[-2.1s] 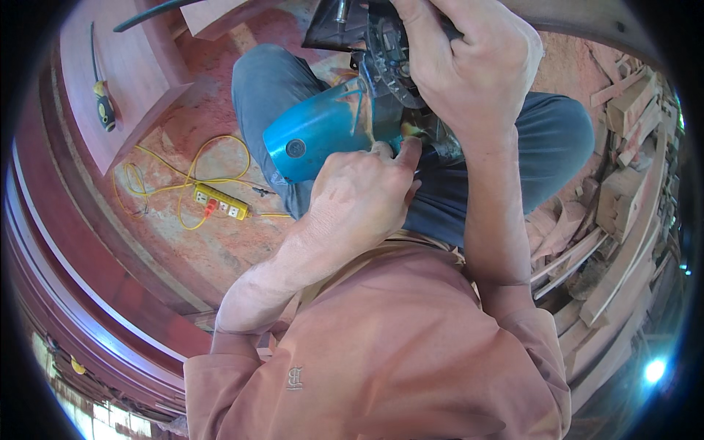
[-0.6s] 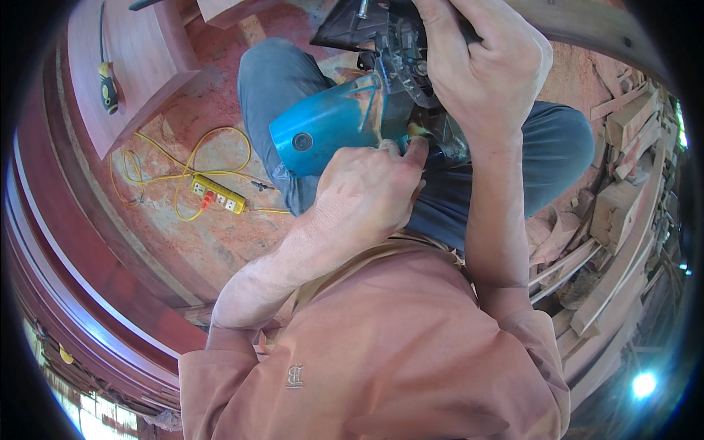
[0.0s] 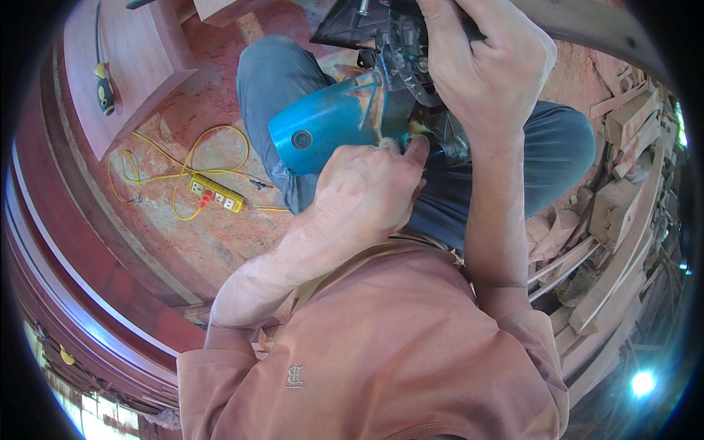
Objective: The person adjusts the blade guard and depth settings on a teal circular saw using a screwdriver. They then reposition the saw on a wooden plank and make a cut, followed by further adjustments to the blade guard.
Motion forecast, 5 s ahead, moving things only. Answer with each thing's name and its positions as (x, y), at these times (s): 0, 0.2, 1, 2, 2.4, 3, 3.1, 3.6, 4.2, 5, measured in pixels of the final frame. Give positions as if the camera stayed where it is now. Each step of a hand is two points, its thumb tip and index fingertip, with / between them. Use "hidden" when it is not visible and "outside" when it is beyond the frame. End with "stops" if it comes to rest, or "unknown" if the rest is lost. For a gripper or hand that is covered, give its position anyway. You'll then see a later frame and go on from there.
teal circular saw with wooden guide: (381, 100) (382, 99) (381, 98) (382, 98) (382, 89) (319, 83) (311, 92) (283, 112) (305, 142) (318, 129)
left hand: (414, 186)/(415, 145) (416, 184)/(417, 144) (415, 183)/(417, 141) (414, 173)/(415, 130) (419, 156)/(407, 130) (334, 177)/(320, 142) (300, 182)/(287, 156) (255, 215)/(248, 199) (262, 225)/(246, 219) (267, 199)/(250, 191)
right hand: outside outside (470, 3)/outside (425, 67)/(451, 57) (402, 36)/(429, 48) (481, 74)/(462, 74) (436, 62)/(419, 59) (375, 41)/(355, 39) (398, 83)/(401, 94) (431, 127)/(416, 143)

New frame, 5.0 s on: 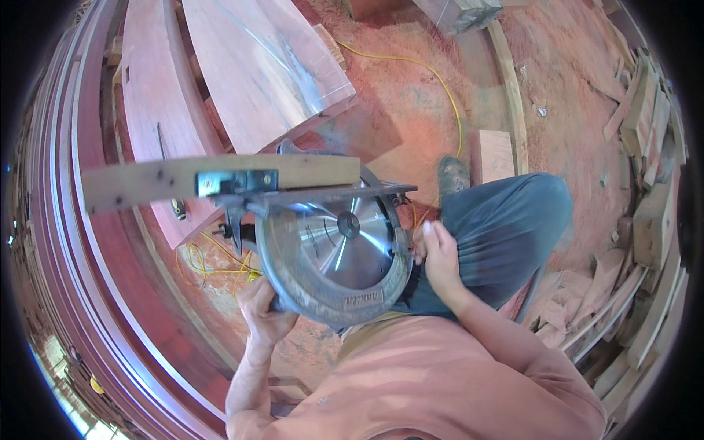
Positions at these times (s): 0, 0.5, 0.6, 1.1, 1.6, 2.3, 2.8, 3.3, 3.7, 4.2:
teal circular saw with wooden guide: (332, 244) (342, 191) (346, 177) (384, 162) (390, 137) (374, 108) (369, 112) (370, 123) (350, 140) (312, 157)
left hand: (298, 294)/(285, 288) (329, 222)/(317, 210) (347, 207)/(335, 188) (369, 129)/(371, 105) (353, 88)/(353, 77) (340, 86)/(338, 66) (328, 87)/(298, 76) (324, 166)/(254, 152) (232, 191)/(215, 175) (183, 204)/(179, 189)
right hand: (427, 226)/(419, 242) (377, 290)/(390, 260) (372, 268)/(382, 243) (406, 211)/(415, 201) (406, 171)/(408, 164) (402, 187)/(418, 174) (419, 213)/(423, 183) (404, 194)/(410, 169) (389, 184)/(401, 109) (367, 192)/(373, 107)

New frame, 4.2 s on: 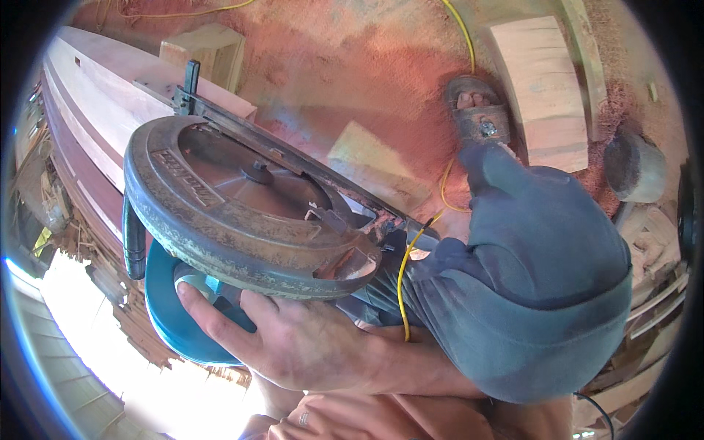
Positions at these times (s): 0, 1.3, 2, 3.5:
teal circular saw with wooden guide: (240, 225) (261, 242) (259, 226) (212, 220)
left hand: (188, 330)/(184, 304) (250, 231)/(232, 156) (257, 249)/(310, 194) (257, 288)/(187, 242)
right hand: (243, 354)/(184, 289) (248, 311)/(206, 262) (335, 329)/(341, 268) (290, 242)/(290, 182)

